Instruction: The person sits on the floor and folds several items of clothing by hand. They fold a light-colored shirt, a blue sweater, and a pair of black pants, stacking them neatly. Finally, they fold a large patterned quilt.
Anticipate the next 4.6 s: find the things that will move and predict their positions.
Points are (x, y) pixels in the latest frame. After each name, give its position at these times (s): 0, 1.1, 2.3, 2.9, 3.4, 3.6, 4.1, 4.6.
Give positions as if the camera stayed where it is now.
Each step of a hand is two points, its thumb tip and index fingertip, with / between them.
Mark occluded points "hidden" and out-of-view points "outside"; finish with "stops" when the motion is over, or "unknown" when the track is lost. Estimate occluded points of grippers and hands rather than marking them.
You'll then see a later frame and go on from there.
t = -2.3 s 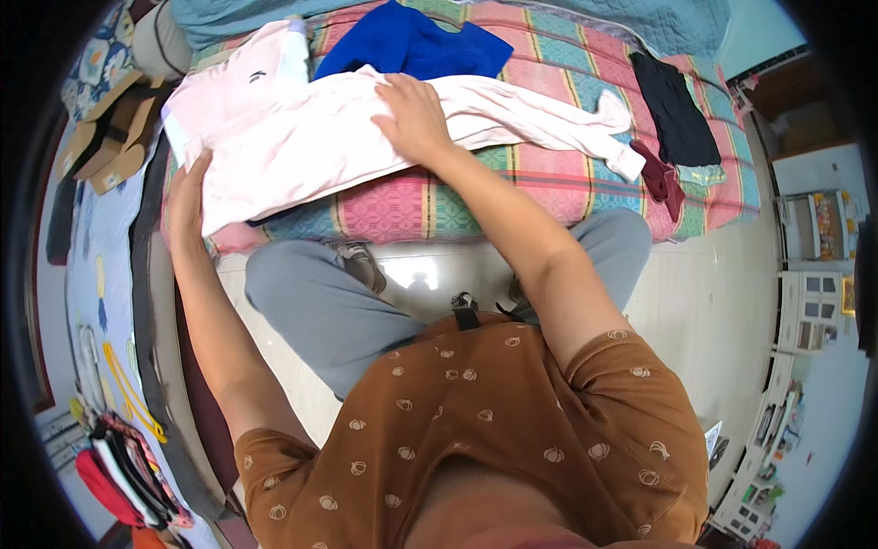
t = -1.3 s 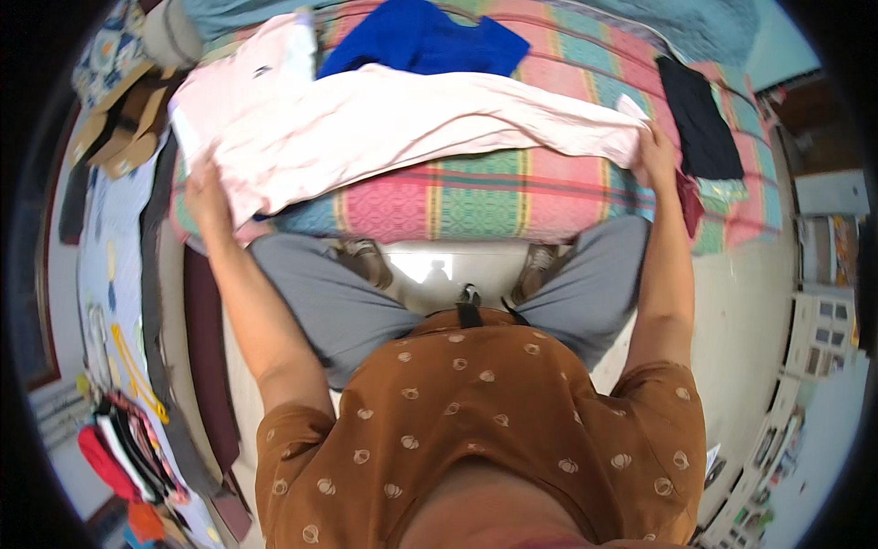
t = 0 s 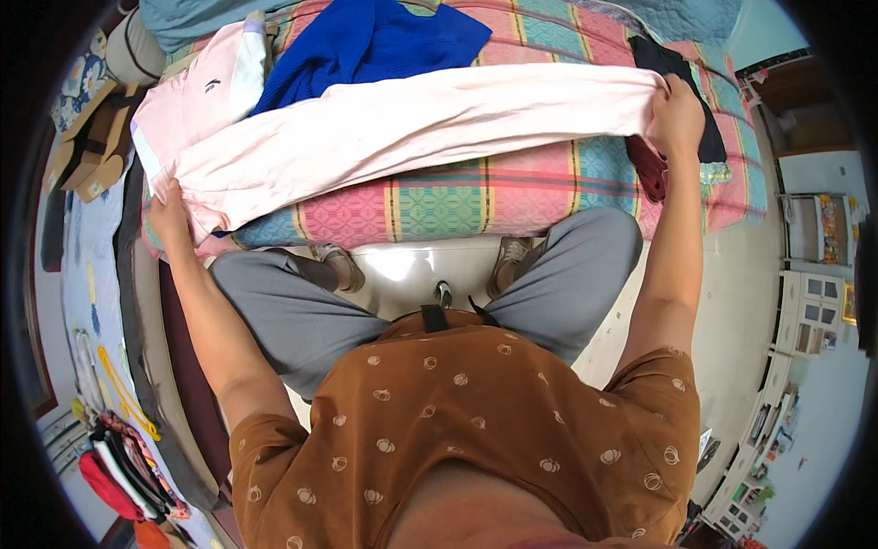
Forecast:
pale pink pants: (391, 130) (365, 125) (383, 127) (415, 129) (414, 168) (407, 171) (422, 173) (496, 166)
left hand: (175, 178)/(169, 184) (191, 178)/(188, 180) (194, 184)/(188, 186) (204, 161)/(219, 157) (232, 162)/(242, 156) (239, 162)/(249, 153) (371, 162)/(368, 149) (452, 170)/(424, 135)
right hand: (662, 86)/(664, 85) (441, 141)/(446, 136) (612, 96)/(620, 101) (710, 127)/(707, 128) (678, 126)/(675, 123) (563, 138)/(569, 131) (469, 184)/(452, 161) (552, 161)/(569, 142)

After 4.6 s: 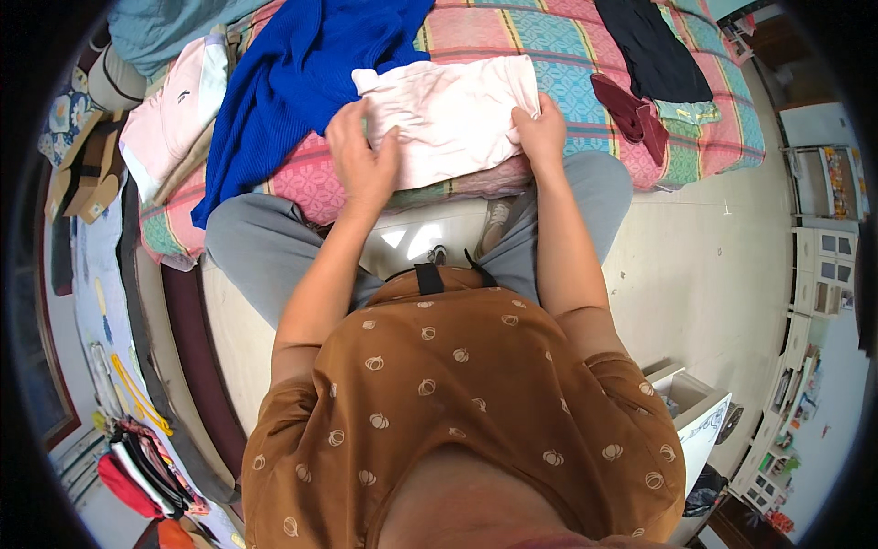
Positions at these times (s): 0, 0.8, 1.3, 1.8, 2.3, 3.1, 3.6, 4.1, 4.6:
pale pink pants: (450, 121) (494, 73) (499, 67) (492, 67) (488, 73) stops
left hand: (400, 129)/(368, 101) (401, 71)/(393, 38) (415, 30)/(419, 30) (394, 14)/(395, 14) (461, 73)/(442, 41) (460, 73)/(427, 36) (522, 83)/(505, 40) (422, 44)/(399, 30) (413, 17)/(417, 27)
right hand: (514, 111)/(531, 91) (552, 81)/(563, 71) (444, 113)/(430, 89) (443, 109)/(437, 104) (508, 73)/(521, 47) (492, 71)/(505, 41) (538, 61)/(547, 44) stops

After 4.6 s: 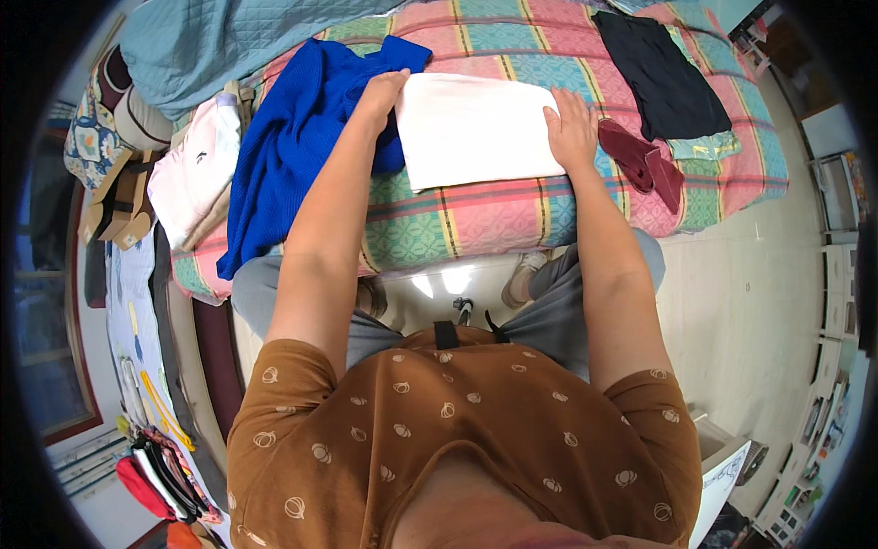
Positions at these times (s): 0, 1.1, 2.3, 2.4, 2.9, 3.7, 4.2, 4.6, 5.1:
pale pink pants: (480, 129) (477, 132) (168, 167) (183, 170) (188, 175) stops
blue knit sweater: (309, 119) (309, 119) (309, 119) (309, 119) (309, 119) (358, 157) (406, 179) (427, 187) (479, 213)
left hand: (409, 73)/(416, 82) (451, 138)/(430, 103) (152, 194)/(140, 183) (185, 174)/(167, 168) (206, 178)/(187, 172) (331, 173)/(301, 132) (416, 261)/(435, 222) (445, 294)/(447, 232) (406, 195)/(402, 156)
right hand: (545, 109)/(556, 89) (516, 119)/(536, 93) (201, 115)/(214, 78) (201, 167)/(192, 129) (267, 168)/(267, 124) (365, 202)/(373, 175) (436, 179)/(446, 151) (481, 187)/(469, 168) (568, 207)/(547, 146)

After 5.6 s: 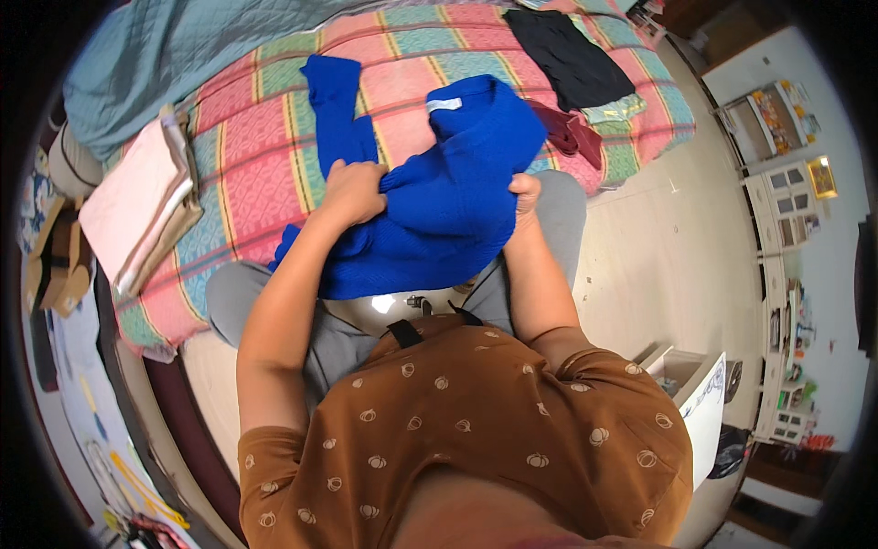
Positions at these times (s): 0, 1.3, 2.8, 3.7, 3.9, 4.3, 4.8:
blue knit sweater: (439, 203) (368, 164) (379, 148) (379, 118) (372, 151) (369, 120) (379, 106)
left hand: (378, 198)/(382, 174) (243, 116)/(214, 90) (209, 196)/(226, 195) (214, 170)/(233, 172) (241, 161)/(260, 168) (215, 185)/(238, 187) (199, 180)/(205, 179)
right hand: (514, 183)/(472, 148) (443, 53)/(463, 23) (506, 84)/(505, 87) (574, 76)/(571, 73) (575, 78)/(567, 75) (572, 63)/(550, 54) (593, 63)/(584, 48)

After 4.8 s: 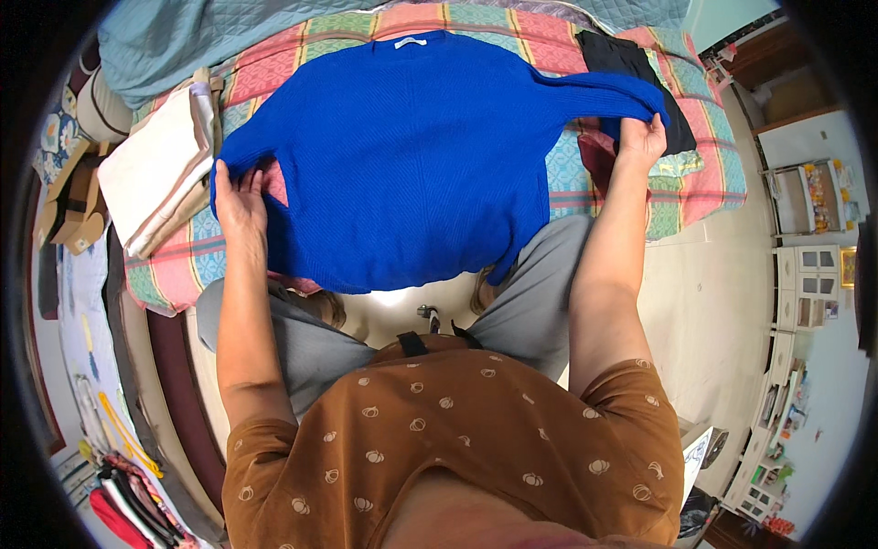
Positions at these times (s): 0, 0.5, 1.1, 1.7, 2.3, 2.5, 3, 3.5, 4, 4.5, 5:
left hand: (220, 162)/(229, 158) (238, 143)/(241, 141) (180, 186)/(201, 161) (181, 177)/(203, 153) (281, 152)/(304, 156) (326, 141)/(373, 161) (346, 143)/(334, 169) (371, 198)/(362, 185) (349, 78)/(342, 66) (394, 111)/(379, 84) (193, 205)/(226, 188)
right hand: (660, 111)/(654, 92) (651, 129)/(635, 112) (656, 132)/(640, 112) (635, 44)/(632, 43) (440, 119)/(423, 97) (458, 126)/(436, 105) (509, 76)/(502, 68) (517, 93)/(512, 80) (543, 68)/(550, 55) (483, 92)/(496, 64) (468, 107)/(480, 72)

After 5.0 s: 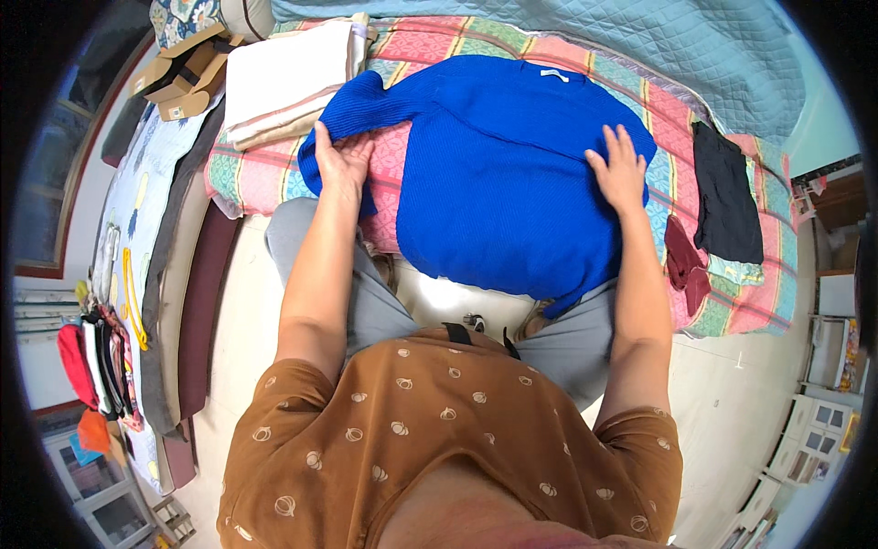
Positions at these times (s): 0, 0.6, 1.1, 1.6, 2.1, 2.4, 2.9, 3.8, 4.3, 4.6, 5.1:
blue knit sweater: (510, 172) (525, 172) (525, 173) (524, 173) (524, 170) (520, 171) (524, 142) (515, 167) (521, 175) (521, 170) (519, 189)
left hand: (316, 123)/(349, 125) (451, 53)/(431, 44) (480, 116)/(462, 81) (422, 98)/(416, 87) (456, 111)/(432, 77) (431, 69)/(420, 76) (419, 12)/(410, 10) (441, 100)/(420, 69) (411, 208)/(393, 183) (420, 243)/(419, 231) (370, 242)/(378, 228)
right hand: (589, 153)/(609, 128) (568, 184)/(582, 148) (623, 133)/(616, 134) (634, 147)/(637, 140) (591, 147)/(612, 130) (638, 137)/(666, 151) (659, 91)/(666, 82) (608, 154)/(637, 140) (609, 251)/(631, 251) (581, 281)/(583, 277) (641, 308)/(649, 292)

